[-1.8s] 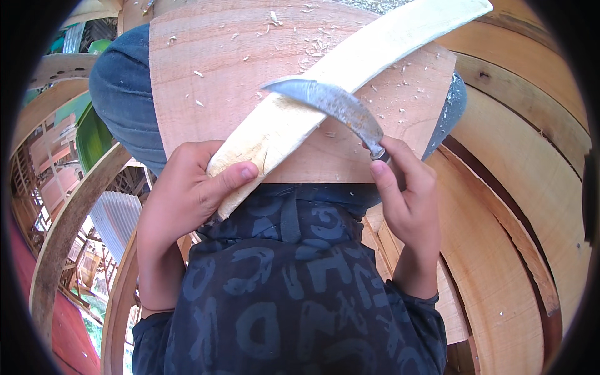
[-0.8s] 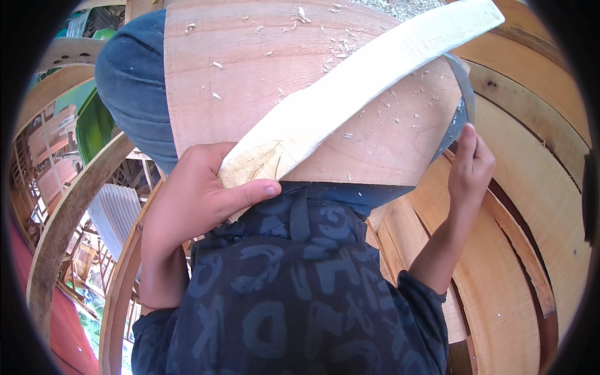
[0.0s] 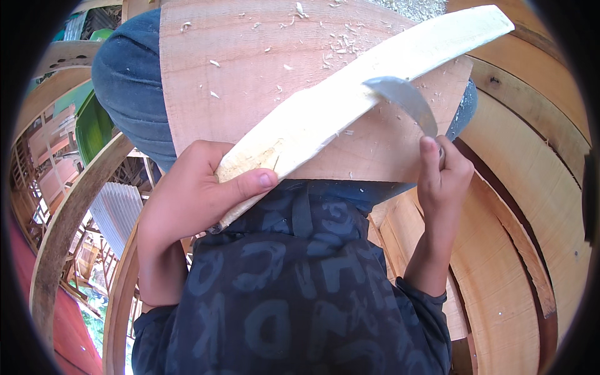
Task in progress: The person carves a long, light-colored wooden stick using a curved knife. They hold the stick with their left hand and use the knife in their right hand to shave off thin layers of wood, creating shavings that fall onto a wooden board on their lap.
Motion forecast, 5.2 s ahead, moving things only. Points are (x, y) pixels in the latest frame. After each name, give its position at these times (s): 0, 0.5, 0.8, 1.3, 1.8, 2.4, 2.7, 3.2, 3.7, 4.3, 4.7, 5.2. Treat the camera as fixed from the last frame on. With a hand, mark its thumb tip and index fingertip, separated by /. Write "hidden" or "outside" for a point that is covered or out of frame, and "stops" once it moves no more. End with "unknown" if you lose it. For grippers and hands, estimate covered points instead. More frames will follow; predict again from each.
curved knife: (418, 107) (403, 114) (379, 138) (381, 126) (359, 138) (433, 101) (367, 131) (400, 114) (399, 108) (435, 93) (423, 92) (424, 86)
left hand: (276, 180)/(258, 180) (281, 179)/(264, 179) (286, 176)/(265, 176) (290, 173)/(270, 175) (288, 178)/(269, 176) (281, 178)/(264, 183) (278, 174)/(263, 183) (271, 174)/(258, 181) (278, 175)/(261, 179) (280, 179)/(265, 177) (281, 174)/(265, 177) (286, 215)/(253, 180)
right hand: (411, 137)/(428, 159) (406, 139)/(421, 159) (392, 163)/(407, 176) (388, 149)/(407, 163) (369, 163)/(393, 176) (414, 135)/(425, 153) (377, 154)/(400, 167) (404, 141)/(422, 159) (400, 136)/(420, 157) (416, 125)/(431, 153) (415, 123)/(428, 151) (410, 121)/(423, 151)

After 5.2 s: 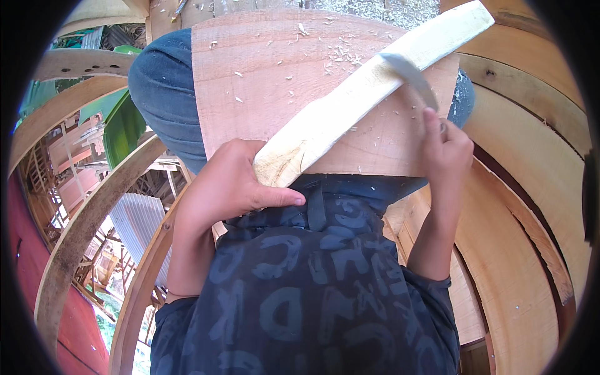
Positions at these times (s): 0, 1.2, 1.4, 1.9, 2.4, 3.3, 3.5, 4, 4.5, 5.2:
long pale wooden stick: (364, 88) (372, 93) (367, 86) (372, 96) (372, 94) (388, 57) (384, 58) (384, 55) (377, 53) (369, 54)
curved knife: (421, 85) (384, 79) (386, 74) (402, 78) (400, 77) (389, 120) (424, 97) (418, 103) (394, 95) (410, 64)
left hand: (302, 204)/(273, 175) (297, 208)/(292, 167) (300, 225)/(296, 179) (235, 281)/(239, 245) (149, 263)/(183, 187) (300, 173)/(298, 129) (300, 174)/(298, 126) (296, 174)/(296, 126) (289, 172)/(294, 123) (283, 178)/(292, 126)
right hand: (410, 117)/(428, 146) (383, 121)/(396, 102) (346, 121)/(348, 100) (360, 120)/(358, 98) (357, 119)/(358, 98) (399, 134)/(423, 151) (422, 117)/(444, 141) (416, 121)/(439, 142) (396, 111)/(424, 130) (407, 90)/(431, 114)

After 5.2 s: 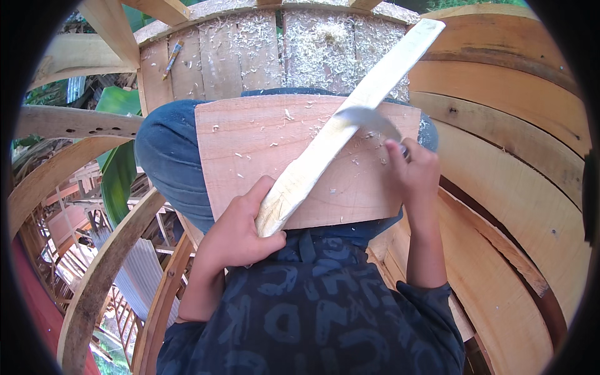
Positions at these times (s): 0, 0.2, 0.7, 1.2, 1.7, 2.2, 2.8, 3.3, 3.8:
curved knife: (379, 123) (328, 176) (364, 132) (332, 166) (392, 104) (354, 124) (338, 158) (367, 134) (389, 112)
left hand: (280, 236)/(283, 191) (282, 233)/(285, 189) (279, 232)/(281, 190) (276, 234)/(279, 192) (275, 229)/(276, 190) (269, 228)/(277, 186) (286, 227)/(286, 187) stops
right hand: (375, 149)/(397, 163) (345, 178)/(376, 181) (366, 148)/(393, 163) (341, 180)/(372, 183) (390, 127)/(404, 146) (367, 139)/(391, 150) (352, 173)/(379, 179) (370, 154)/(395, 168) (390, 126)/(408, 145)

